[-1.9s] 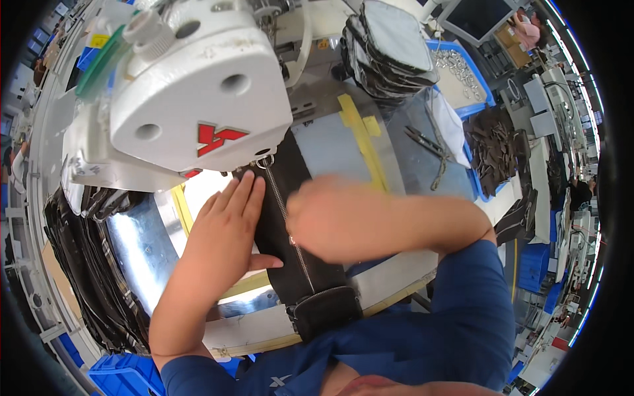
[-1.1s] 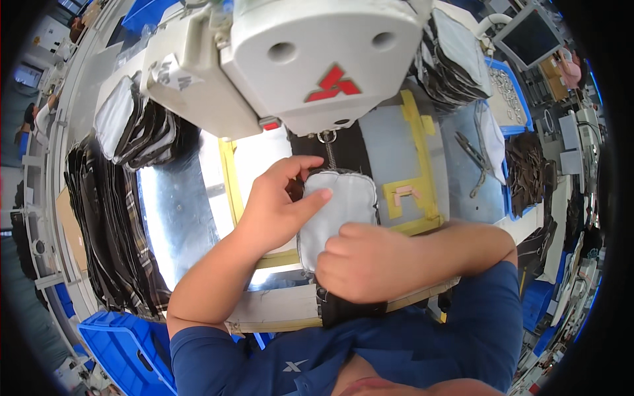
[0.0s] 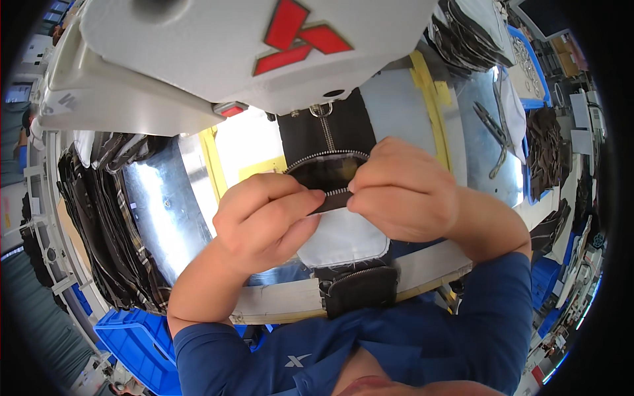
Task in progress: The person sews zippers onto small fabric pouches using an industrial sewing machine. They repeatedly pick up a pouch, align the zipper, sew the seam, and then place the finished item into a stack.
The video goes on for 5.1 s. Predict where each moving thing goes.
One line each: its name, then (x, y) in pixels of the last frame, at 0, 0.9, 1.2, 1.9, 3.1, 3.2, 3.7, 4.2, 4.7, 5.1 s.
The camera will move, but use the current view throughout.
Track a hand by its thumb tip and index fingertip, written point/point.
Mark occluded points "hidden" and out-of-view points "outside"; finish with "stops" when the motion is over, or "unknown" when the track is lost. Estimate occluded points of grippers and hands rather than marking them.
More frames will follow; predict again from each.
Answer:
dark zippered fabric panel with end pocket: (355, 275) (355, 275) (355, 275) (355, 275) (347, 228) (346, 230) (343, 228) (341, 225) (349, 228) (350, 225)
small zip pouch with pale gray lining: (340, 220) (340, 233) (337, 227) (332, 196) (338, 151) (337, 153) (328, 149) (324, 146) (331, 146) (336, 144)
left hand: (313, 207)/(316, 193) (295, 174)/(302, 168) (299, 179)/(298, 170) (287, 219)/(281, 226) (289, 111)/(281, 95) (289, 111)/(282, 96) (281, 109)/(278, 94) (279, 110)/(279, 94) (284, 110)/(281, 93) (291, 113)/(284, 97)
right hand: (361, 203)/(356, 201) (350, 165)/(345, 150) (349, 171)/(346, 155) (377, 211)/(371, 214) (332, 94)/(342, 93) (333, 96)/(342, 95) (330, 92)/(338, 89) (333, 91)/(343, 91) (339, 93)/(350, 90) (343, 89)/(352, 88)

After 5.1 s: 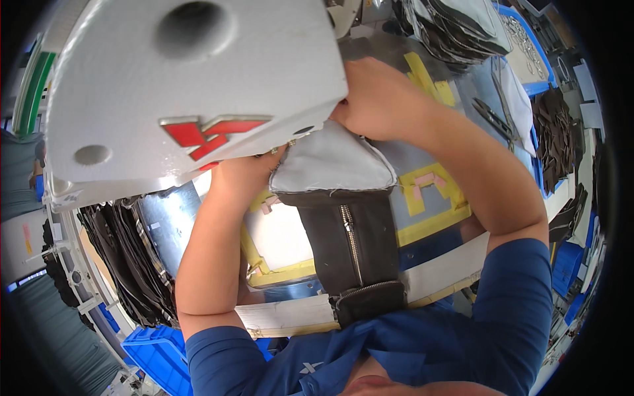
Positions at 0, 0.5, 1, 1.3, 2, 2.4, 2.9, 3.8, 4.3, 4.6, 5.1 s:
dark zippered fabric panel with end pocket: (352, 243) (350, 240) (348, 238) (351, 242) (351, 251) (345, 253) (343, 252) (351, 238) (349, 236) (357, 231) (376, 241)
small zip pouch with pale gray lining: (332, 164) (332, 162) (330, 161) (334, 164) (334, 166) (323, 166) (318, 162) (326, 157) (332, 160) (342, 157) (374, 124)
left hand: (286, 137)/(278, 121) (283, 140)/(276, 133) (264, 161)/(265, 137) (302, 224)/(272, 183) (339, 225)/(334, 162) (332, 222)/(336, 167) (331, 225)/(334, 168) (338, 231)/(354, 175) (308, 217)/(312, 181) (302, 199)/(314, 174) (309, 191)/(289, 160)
right hand: (334, 106)/(344, 103) (337, 109)/(346, 105) (333, 107)/(341, 103) (338, 113)/(351, 108) (333, 104)/(339, 101) (331, 112)/(318, 99) (328, 110)/(318, 99) (337, 111)/(346, 109) (341, 112)/(345, 107) (358, 113)/(358, 105) (433, 149)/(424, 119)

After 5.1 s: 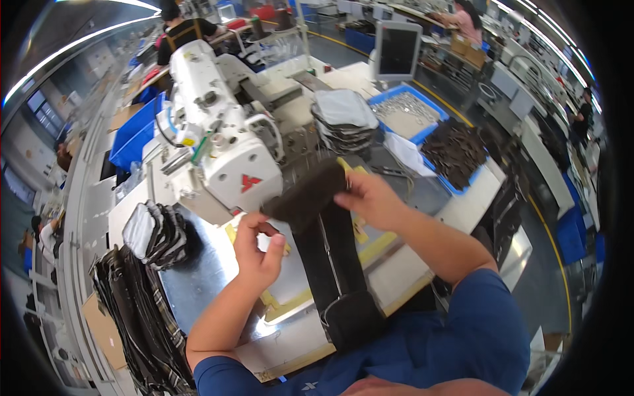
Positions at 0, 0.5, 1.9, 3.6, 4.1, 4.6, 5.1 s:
dark zippered fabric panel with end pocket: (330, 259) (528, 161) hidden hidden hidden hidden hidden
dark zippered fabric panel with plaid lining: hidden hidden (144, 324) (248, 244) (317, 267) (313, 268) (320, 267)
left hand: (282, 231)/(271, 215) (293, 232)/(290, 225) (139, 273)/(129, 273) (239, 276)/(240, 276) (292, 247)/(302, 234) (312, 249)/(306, 237) (324, 272)/(316, 253)
right hand: (340, 197)/(331, 186) (587, 120)/(579, 101) (433, 175)/(433, 170) (323, 309)/(306, 271) (342, 288)/(322, 274) (317, 242)/(299, 219) (318, 249)/(309, 228)

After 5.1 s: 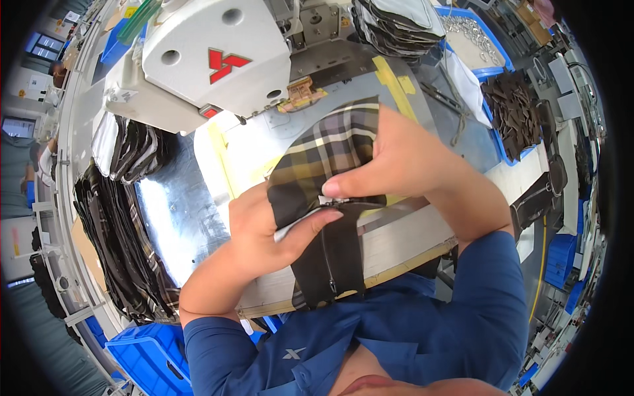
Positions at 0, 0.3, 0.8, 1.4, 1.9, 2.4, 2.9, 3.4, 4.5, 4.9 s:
dark zippered fabric panel with plaid lining: (325, 213) (326, 218) (330, 217) (314, 214) (326, 247) (326, 237) (314, 238) (310, 242) (323, 238) (318, 243)
left hand: (328, 217)/(323, 191) (304, 225)/(310, 228) (306, 242)/(324, 232) (298, 224)/(303, 233) (305, 248)/(313, 259) (304, 252)/(311, 249) (301, 278)/(268, 241) (283, 249)/(292, 230) (311, 252)/(312, 235) (308, 237)/(307, 220)
right hand: (328, 188)/(320, 148) (331, 206)/(311, 167) (323, 210)/(307, 164) (343, 210)/(309, 132) (352, 215)/(335, 206) (354, 214)/(323, 199) (353, 236)/(344, 226) (344, 241)/(345, 235) (347, 239)/(344, 232) (342, 231)/(335, 219)

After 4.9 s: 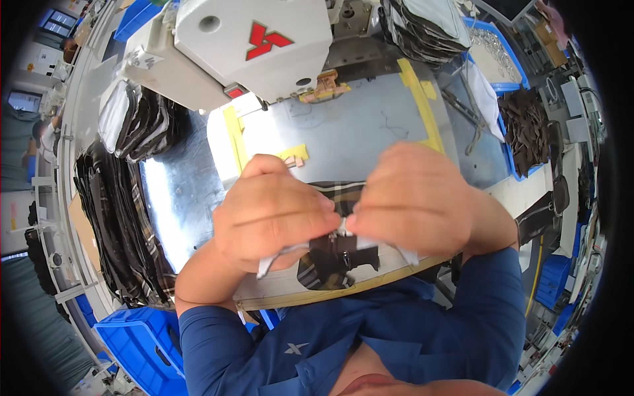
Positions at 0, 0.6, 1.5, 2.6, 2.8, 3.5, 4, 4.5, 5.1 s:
dark zippered fabric panel with plaid lining: (340, 238) (352, 183) (351, 177) (354, 184) (353, 187) (348, 185) (347, 183) (353, 180) (355, 186)
small dark brown fabric tab: hidden hidden hidden hidden hidden hidden (515, 113) (373, 86) (334, 113)
left hand: (327, 231)/(332, 213) (326, 158)/(303, 112) (348, 183)/(330, 119) (344, 183)/(332, 121) (345, 183)/(333, 120) (337, 177)/(325, 118) (339, 170)/(327, 118) (346, 171)/(335, 124) (350, 176)/(344, 145)
right hand: (364, 228)/(361, 215) (342, 109)/(357, 108) (349, 107)/(361, 96) (343, 154)/(340, 120) (343, 154)/(341, 120) (416, 107)/(419, 89) (515, 114)/(514, 108) (377, 89)/(370, 78) (351, 122)/(339, 110)

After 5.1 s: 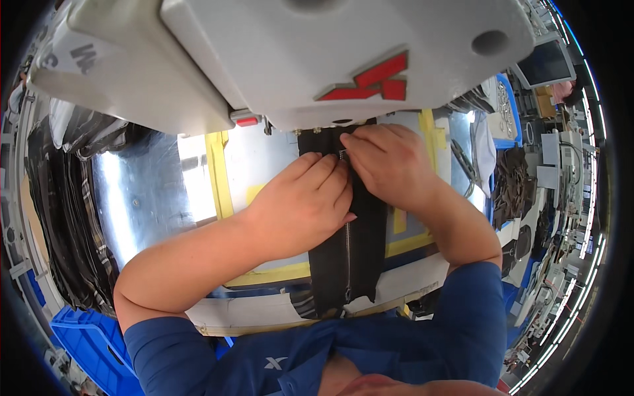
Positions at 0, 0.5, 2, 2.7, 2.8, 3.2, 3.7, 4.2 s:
dark zippered fabric panel with plaid lining: (348, 230) (348, 229) (326, 231) (318, 230) (317, 230) (321, 229) (320, 231) (337, 221)
small dark brown fabric tab: (340, 141) (339, 142) (322, 135) (310, 136) (308, 135) (311, 135) (311, 135) (347, 137)
left hand: (342, 216)/(344, 182) (341, 217)/(344, 183) (327, 197)/(311, 148) (321, 197)/(301, 151) (320, 197)/(300, 150) (323, 198)/(305, 150) (321, 200)/(304, 150) (327, 204)/(325, 148)
right hand: (355, 156)/(347, 139) (356, 157)/(349, 142) (341, 162)/(333, 147) (330, 162)/(323, 146) (329, 161)/(321, 145) (333, 163)/(324, 143) (334, 165)/(324, 144) (424, 136)/(420, 119)

